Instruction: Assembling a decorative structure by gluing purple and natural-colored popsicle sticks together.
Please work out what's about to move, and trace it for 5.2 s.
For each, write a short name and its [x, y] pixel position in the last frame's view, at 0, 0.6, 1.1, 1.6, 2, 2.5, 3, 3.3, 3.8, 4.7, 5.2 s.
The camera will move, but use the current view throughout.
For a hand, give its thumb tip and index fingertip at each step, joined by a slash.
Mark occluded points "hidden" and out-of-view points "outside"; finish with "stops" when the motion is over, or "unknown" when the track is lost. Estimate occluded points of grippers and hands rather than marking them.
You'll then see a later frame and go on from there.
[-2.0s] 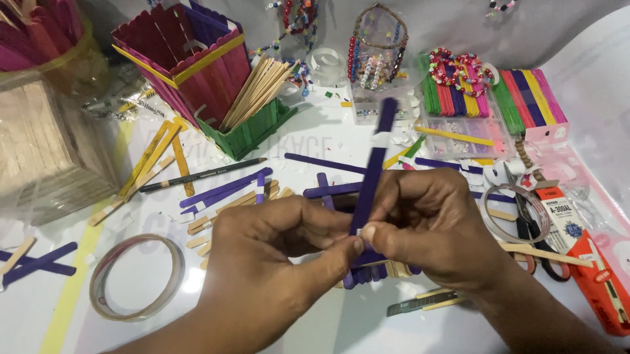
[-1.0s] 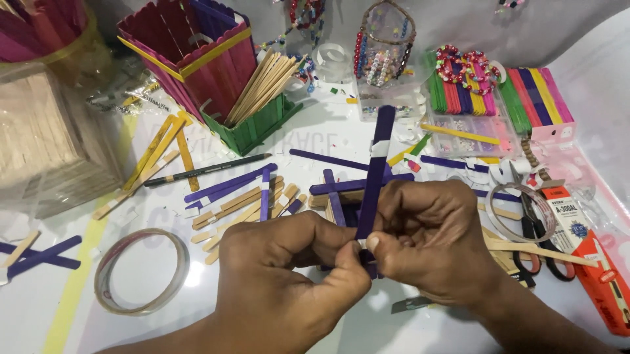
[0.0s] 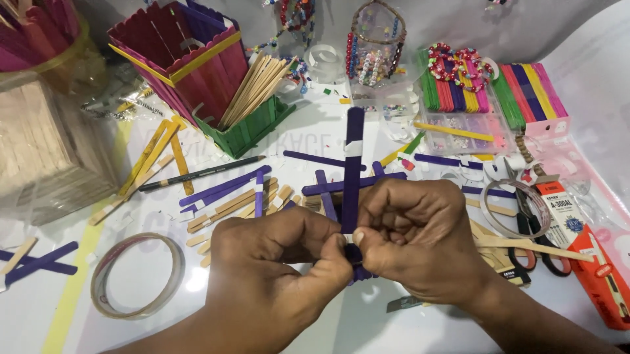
purple popsicle stick with white tape pieces: [351, 184] [350, 176] [348, 179] [314, 162] [332, 181] [344, 186] [336, 186] [351, 200] [353, 189] [328, 171] [326, 174]
left hand: [341, 240]/[333, 260] [350, 246]/[350, 252] [353, 245]/[348, 252] [335, 225]/[329, 229] [344, 239]/[342, 230] [351, 240]/[343, 238] [350, 243]/[339, 232] [350, 239]/[340, 228] [352, 240]/[343, 236] [347, 233]/[350, 231] [354, 238]/[353, 244]
right hand: [351, 233]/[368, 238] [360, 231]/[374, 235] [358, 229]/[370, 237] [350, 215]/[358, 216] [345, 237]/[356, 236] [352, 233]/[362, 239] [355, 232]/[363, 231] [352, 234]/[362, 225] [358, 227]/[372, 238] [363, 220]/[368, 230] [357, 221]/[368, 235]

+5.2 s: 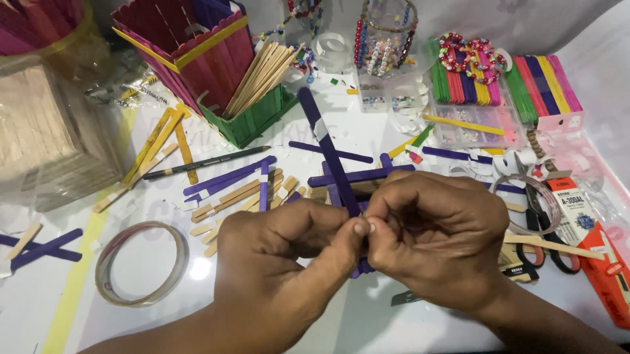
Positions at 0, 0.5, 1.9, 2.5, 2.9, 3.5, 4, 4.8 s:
purple popsicle stick with white tape pieces: [334, 165] [336, 166] [338, 150] [353, 160] [321, 133] [359, 151] [371, 260] [344, 299]
left hand: [362, 232]/[360, 237] [351, 230]/[351, 246] [343, 222]/[353, 202] [363, 232]/[365, 211] [348, 216]/[339, 187] [317, 188]/[298, 110] [372, 283]/[381, 253] [363, 255]/[367, 275]
right hand: [364, 214]/[375, 229] [368, 211]/[371, 222] [362, 204]/[368, 204] [379, 211]/[385, 224] [369, 212]/[370, 203] [416, 207]/[438, 227] [394, 235]/[412, 250] [370, 219]/[370, 223]

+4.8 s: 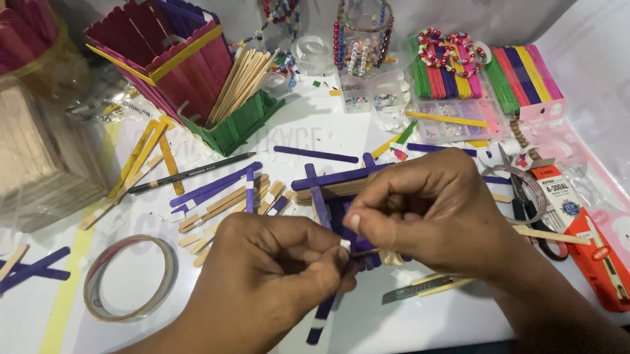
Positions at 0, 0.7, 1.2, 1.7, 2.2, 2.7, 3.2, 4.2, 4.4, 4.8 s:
purple popsicle stick with white tape pieces: [327, 303] [333, 231] [331, 263] [329, 283] [339, 228] [333, 285] [340, 262] [339, 270] stops
left hand: [344, 258]/[349, 277] [334, 241]/[328, 275] [333, 246]/[346, 254] [341, 245]/[349, 261] [343, 250]/[331, 266] [335, 258]/[327, 287] [337, 239]/[345, 258] [337, 248]/[311, 291] [333, 250]/[303, 293] [336, 252]/[313, 299]
right hand: [349, 222]/[350, 225] [331, 226]/[355, 240] [347, 222]/[349, 229] [345, 225]/[358, 238] [346, 225]/[356, 238] [347, 224]/[361, 241] [351, 227]/[351, 225] [343, 231]/[355, 244] [347, 234]/[349, 242] [338, 235]/[361, 247]

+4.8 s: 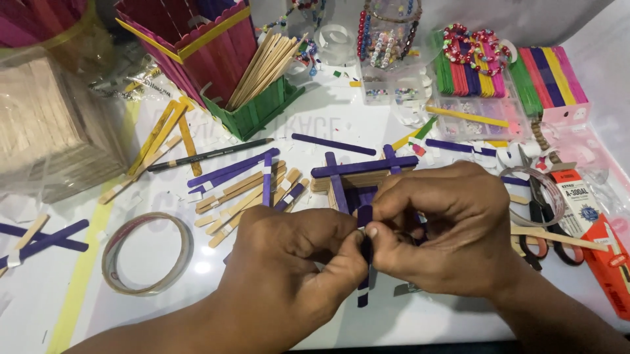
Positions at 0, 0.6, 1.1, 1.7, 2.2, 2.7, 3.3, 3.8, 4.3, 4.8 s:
purple popsicle stick with white tape pieces: [365, 256] [367, 258] [361, 199] [363, 195] [356, 202] [354, 203] [359, 204] [359, 217] [359, 194] [365, 197]
left hand: [362, 238]/[337, 283] [359, 240]/[329, 282] [350, 198]/[364, 208] [347, 198]/[351, 198] [347, 200]/[344, 207] [338, 211]/[341, 219] [346, 213]/[349, 217] [356, 223]/[350, 214] [357, 215]/[354, 213] [354, 210]/[348, 203]
right hand: [363, 222]/[386, 235] [364, 231]/[379, 235] [366, 208]/[366, 175] [365, 204]/[371, 186] [354, 201]/[366, 195] [353, 213]/[361, 205] [364, 196]/[368, 184] [363, 214]/[378, 207] [370, 185]/[375, 172] [381, 192]/[385, 182]

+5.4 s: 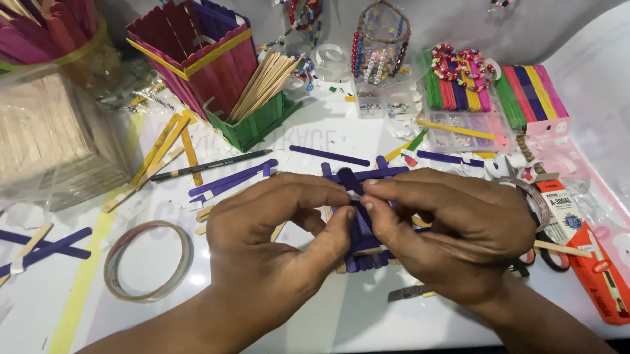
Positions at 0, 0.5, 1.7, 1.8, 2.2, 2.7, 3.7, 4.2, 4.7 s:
purple popsicle stick with white tape pieces: [357, 199] [354, 201] [343, 219] [349, 214] [351, 210] [351, 223] [349, 225] [354, 233] [354, 228]
yellow and black utility knife: [421, 291] [421, 291] [421, 291] [421, 291] [426, 286] [375, 218] [414, 187] [413, 190] [422, 190]
left hand: [348, 210]/[345, 207] [352, 209]/[347, 208] [344, 209]/[349, 210] [345, 207]/[349, 213] [338, 218]/[344, 224] [338, 229]/[343, 233] [334, 233]/[333, 241] [341, 241]/[337, 246] [339, 236]/[344, 240]
right hand: [370, 195]/[377, 184] [364, 195]/[375, 188] [438, 308]/[425, 276] [432, 305]/[415, 273] [438, 292]/[418, 282] [401, 216]/[378, 201] [372, 226]/[365, 209] [369, 238]/[367, 215] [378, 243]/[377, 215]

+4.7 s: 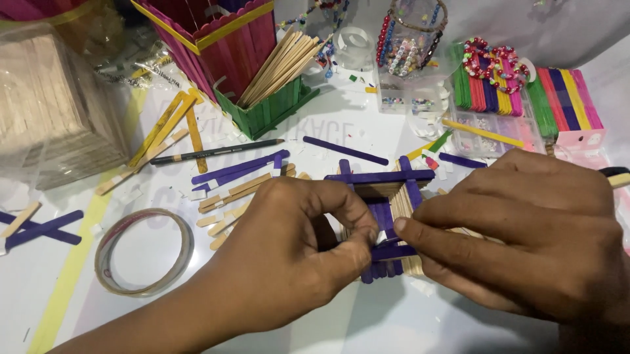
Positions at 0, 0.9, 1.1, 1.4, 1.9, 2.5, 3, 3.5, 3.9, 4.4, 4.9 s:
yellow and black utility knife: [482, 216] [481, 216] [482, 233] [478, 233] [486, 230] [484, 240] [483, 243] [463, 248] [466, 250] [547, 212] [601, 206]
left hand: [360, 250]/[364, 254] [359, 253]/[373, 251] [356, 261]/[358, 261] [358, 262]/[363, 262] [353, 256]/[366, 254] [362, 250]/[369, 250] [366, 242]/[375, 242] [367, 261]/[365, 262] [369, 255]/[370, 260] [369, 247]/[374, 251] [369, 245]/[377, 245]
right hand: [407, 264]/[408, 232] [412, 259]/[400, 233] [429, 266]/[394, 243] [430, 269]/[395, 245] [440, 264]/[397, 236] [442, 262]/[399, 239] [435, 265]/[398, 238] [435, 268]/[393, 252] [453, 249]/[397, 246] [449, 267]/[398, 252] [442, 280]/[407, 242]

